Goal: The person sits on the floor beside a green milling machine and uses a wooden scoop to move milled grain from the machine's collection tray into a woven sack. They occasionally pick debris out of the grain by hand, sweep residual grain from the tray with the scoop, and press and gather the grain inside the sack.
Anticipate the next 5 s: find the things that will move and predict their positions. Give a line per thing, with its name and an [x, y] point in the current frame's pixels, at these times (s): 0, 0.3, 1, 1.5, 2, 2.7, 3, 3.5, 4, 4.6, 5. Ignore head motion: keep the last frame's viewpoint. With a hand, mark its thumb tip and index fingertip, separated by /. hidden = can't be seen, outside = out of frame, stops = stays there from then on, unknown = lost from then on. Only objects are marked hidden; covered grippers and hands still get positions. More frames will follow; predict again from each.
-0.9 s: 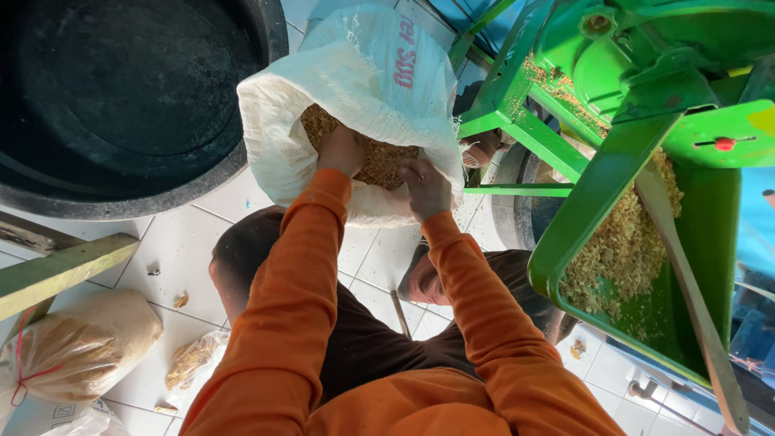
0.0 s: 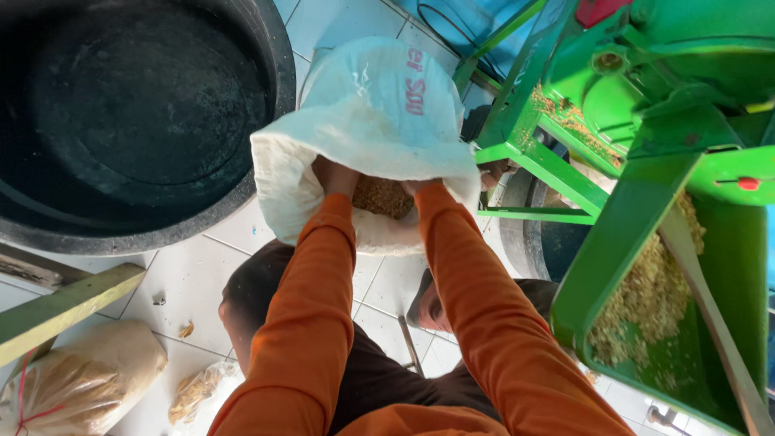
white woven sack of grain: [366, 148] [361, 143] [376, 147] [373, 169] stops
handful of milled grain: hidden hidden hidden [401, 175] [408, 179] [624, 193] [767, 211] [673, 204] hidden hidden hidden
left hand: [358, 121]/[348, 112] [370, 135]/[360, 134] [425, 97]/[412, 86] [393, 134]/[388, 125] [403, 155]/[390, 153] [671, 187]/[614, 158] outside [705, 198]/[654, 175] [715, 197]/[665, 147] outside/[740, 140] outside/[727, 103]
right hand: [382, 146]/[391, 123] [370, 133]/[385, 107] [415, 157]/[420, 124] [404, 143]/[403, 134] [422, 164]/[417, 144] [696, 165]/[634, 149] outside/[772, 171] [703, 201]/[675, 195] [625, 277]/[641, 237] [763, 279]/[700, 219] outside/[772, 220]

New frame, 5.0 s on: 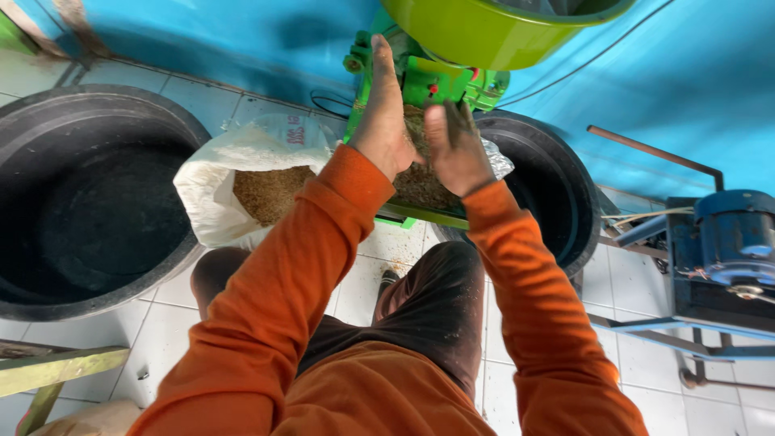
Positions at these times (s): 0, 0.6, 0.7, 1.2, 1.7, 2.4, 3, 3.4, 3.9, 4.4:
white woven sack of grain: [257, 179] [257, 179] [257, 179] [268, 185] [267, 173] [270, 190] [271, 189] [277, 190] [277, 189] [279, 178]
left hand: [375, 48]/[394, 55] [287, 45]/[291, 30] [205, 82]/[187, 75] [233, 214]/[232, 218] [242, 226]/[242, 224] [277, 245]/[276, 248] [264, 185]/[261, 179] [267, 188]/[257, 183] [267, 182]/[272, 183] [247, 185]/[227, 165]
right hand: [436, 112]/[421, 91] [385, 183]/[390, 138] [352, 245]/[349, 218] [335, 184]/[339, 180] [319, 160]/[325, 136] [293, 227]/[281, 219] [289, 196]/[301, 181] [295, 195]/[306, 190] [297, 193]/[305, 186] [304, 159]/[317, 141]

